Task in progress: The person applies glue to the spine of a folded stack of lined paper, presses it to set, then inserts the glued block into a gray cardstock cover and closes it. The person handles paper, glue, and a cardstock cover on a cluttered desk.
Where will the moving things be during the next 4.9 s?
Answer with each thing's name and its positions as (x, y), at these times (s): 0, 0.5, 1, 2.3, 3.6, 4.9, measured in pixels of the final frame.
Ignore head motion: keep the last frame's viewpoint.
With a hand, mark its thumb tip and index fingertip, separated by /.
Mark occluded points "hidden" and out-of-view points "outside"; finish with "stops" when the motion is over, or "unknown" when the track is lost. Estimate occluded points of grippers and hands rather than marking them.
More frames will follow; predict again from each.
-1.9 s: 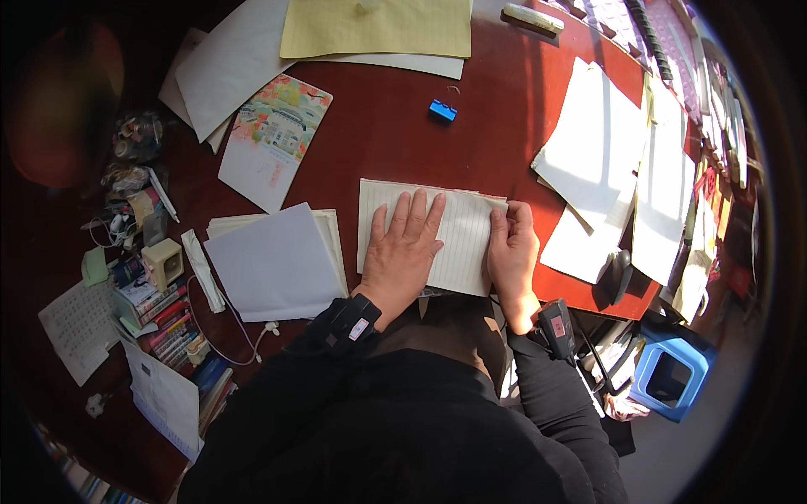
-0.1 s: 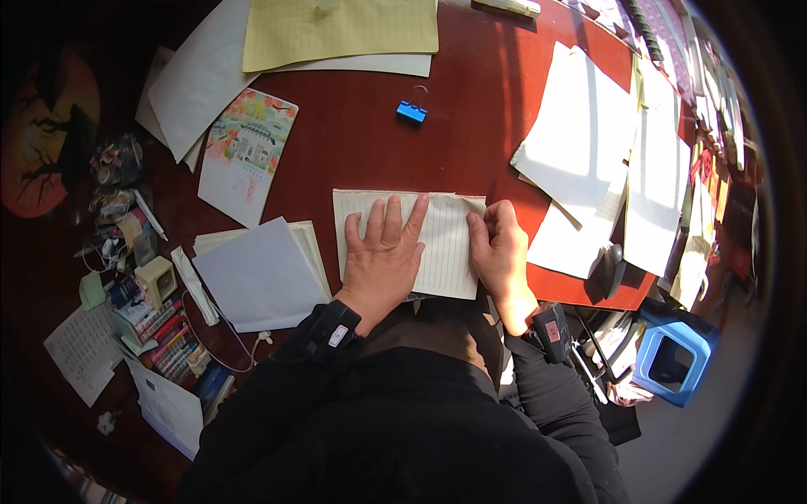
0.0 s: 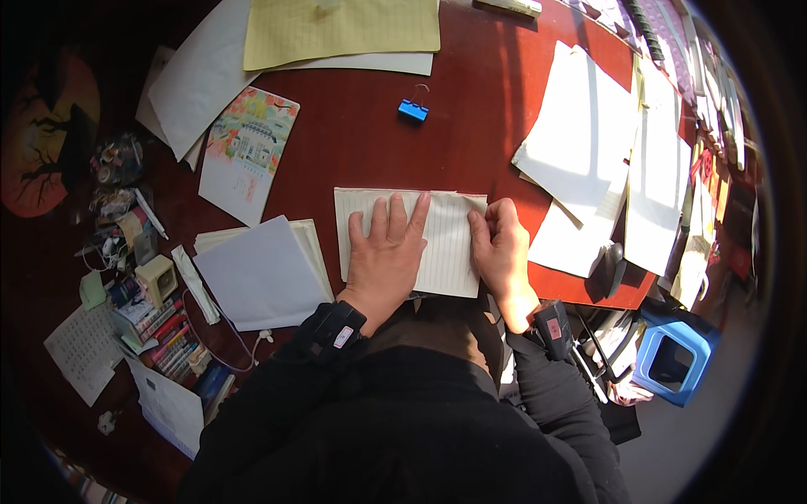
left hand: (415, 242)/(426, 198) (430, 245)/(439, 196) (431, 244)/(444, 195) (434, 232)/(462, 194) (346, 225)/(314, 192) (349, 198)/(341, 185)
right hand: (473, 214)/(485, 220) (470, 213)/(483, 219) (473, 204)/(485, 217) (473, 195)/(486, 214) (483, 205)/(486, 203) (483, 182)/(488, 177)

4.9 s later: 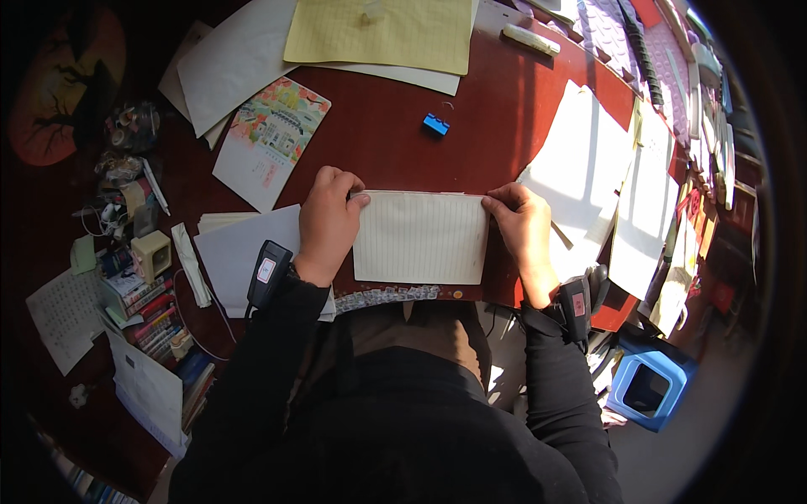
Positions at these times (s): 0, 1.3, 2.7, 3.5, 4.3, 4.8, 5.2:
left hand: (362, 197)/(356, 184) (380, 191)/(363, 186) stops
right hand: (486, 199)/(491, 194) (406, 192)/(426, 185) (431, 189)/(448, 187) (460, 190)/(484, 188) (477, 196)/(498, 191) (486, 193)/(511, 192) (401, 194)/(418, 188)

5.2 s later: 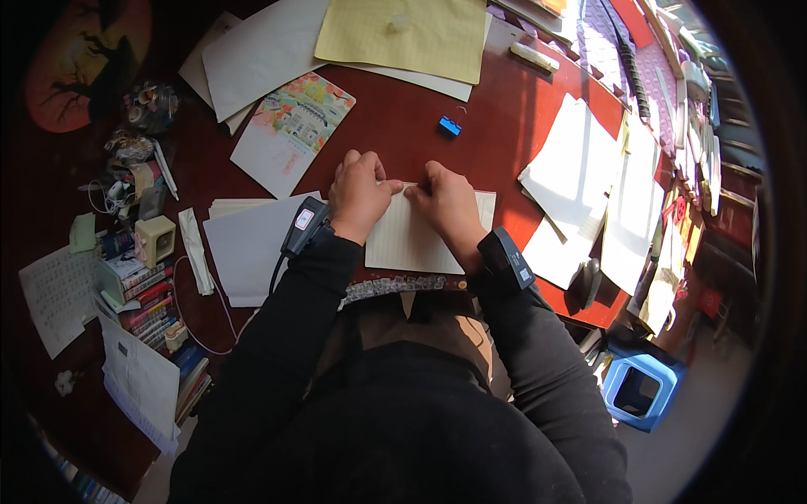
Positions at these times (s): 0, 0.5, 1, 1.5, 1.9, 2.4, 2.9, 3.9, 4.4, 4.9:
left hand: (397, 185)/(376, 179) (381, 188)/(375, 181) (375, 183)/(370, 180) (422, 155)/(432, 132) (425, 166)/(430, 144) (425, 172)/(430, 151) (425, 172)/(432, 149) (411, 160)/(427, 140) (410, 162)/(429, 141) (423, 163)/(431, 141)
right hand: (411, 189)/(427, 185) (413, 192)/(429, 187) (412, 190)/(429, 186) (431, 169)/(430, 156) (427, 182)/(425, 168) (428, 188)/(425, 172) (425, 193)/(424, 173) (440, 173)/(437, 158) (450, 176)/(447, 159) (430, 171)/(431, 154)

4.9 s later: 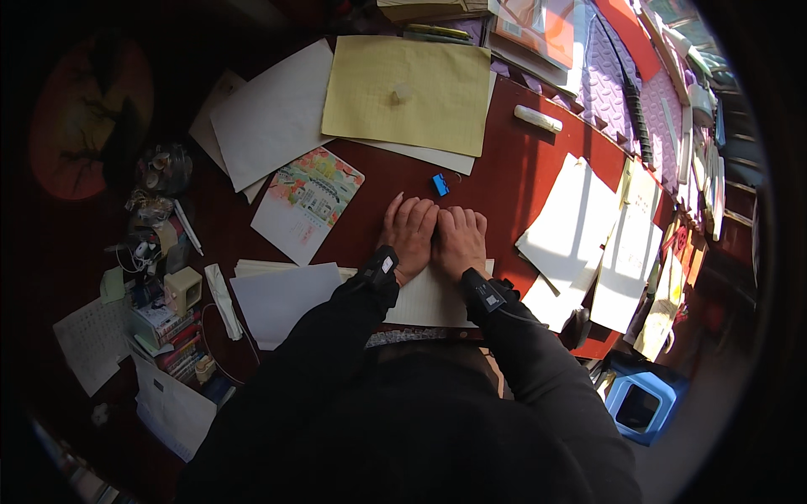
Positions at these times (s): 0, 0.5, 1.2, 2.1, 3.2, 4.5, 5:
left hand: (429, 226)/(436, 205) (411, 223)/(425, 204) (431, 214)/(438, 192) (429, 216)/(444, 192) (407, 209)/(411, 185) (375, 303)/(375, 283) (332, 321)/(323, 302)
right hand: (436, 231)/(437, 215) (439, 232)/(438, 215) (433, 228)/(433, 220) (462, 236)/(455, 222) (462, 234)/(459, 216) (661, 317)/(652, 303) unknown

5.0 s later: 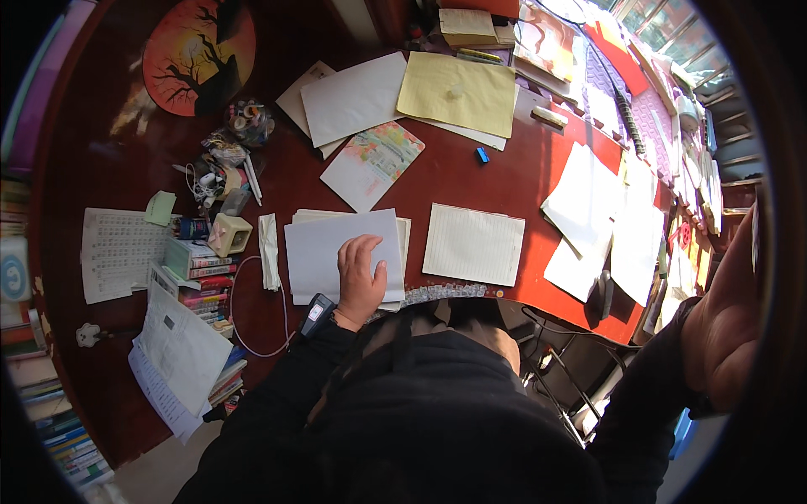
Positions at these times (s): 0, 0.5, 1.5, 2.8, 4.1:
left hand: (382, 266)/(380, 239) (383, 270)/(384, 250) (447, 269)/(450, 238) (408, 228)/(408, 228) (466, 250)/(466, 248)

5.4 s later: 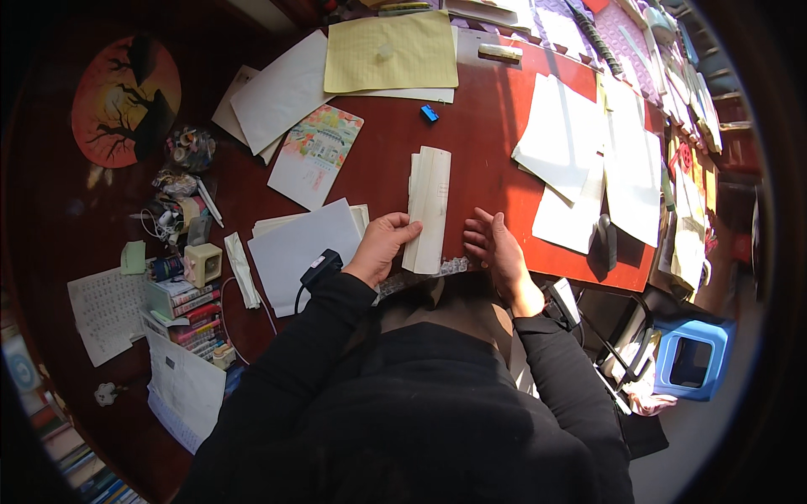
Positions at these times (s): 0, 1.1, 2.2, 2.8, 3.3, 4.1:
folded stack of lined paper: (429, 210) (446, 216) (448, 211) (443, 220) (440, 216) (452, 204)
left hand: (419, 221)/(420, 224) (400, 226)/(401, 230) (367, 223)/(382, 217) (431, 230)/(420, 178) (424, 229)/(413, 176) (411, 228)/(421, 219)
right hand: (499, 212)/(473, 212) (506, 209)/(475, 212) (477, 226)/(477, 215) (462, 241)/(449, 236) (463, 239)/(452, 236) (482, 217)/(475, 193)

